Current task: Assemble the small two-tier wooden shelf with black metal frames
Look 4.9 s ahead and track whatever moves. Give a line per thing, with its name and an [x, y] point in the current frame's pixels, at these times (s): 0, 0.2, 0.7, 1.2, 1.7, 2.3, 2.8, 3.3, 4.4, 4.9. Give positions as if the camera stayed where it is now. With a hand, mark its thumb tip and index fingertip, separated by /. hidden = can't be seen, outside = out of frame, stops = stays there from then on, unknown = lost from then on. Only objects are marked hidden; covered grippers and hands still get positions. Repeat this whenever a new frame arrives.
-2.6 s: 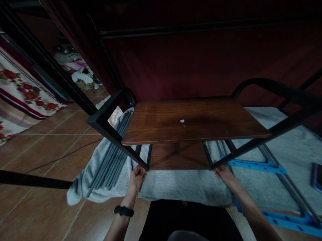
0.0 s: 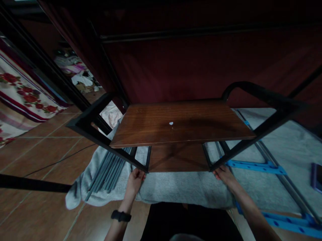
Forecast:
two-tier wooden shelf with black metal frames: [177, 136] [177, 135] [178, 135] [177, 135] [175, 136] [179, 135] [184, 132] [188, 131] stops
left hand: [147, 170]/[143, 174] [148, 171]/[144, 175] [147, 170]/[143, 174] [147, 171]/[143, 174] [147, 172]/[144, 173] [144, 172]/[145, 175] [143, 175]/[146, 173] [141, 177]/[145, 175] stops
right hand: [211, 167]/[215, 171] [213, 169]/[215, 171] [213, 169]/[214, 171] [213, 168]/[215, 171] [213, 169]/[214, 171] [213, 169]/[215, 171] [215, 172]/[216, 171] stops

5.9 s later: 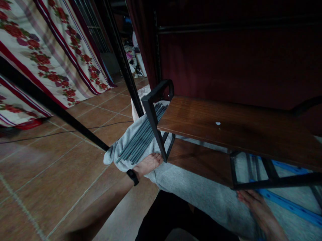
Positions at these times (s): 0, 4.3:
two-tier wooden shelf with black metal frames: [217, 137] [198, 138]
left hand: [157, 160]/[161, 161] [167, 160]/[163, 159]

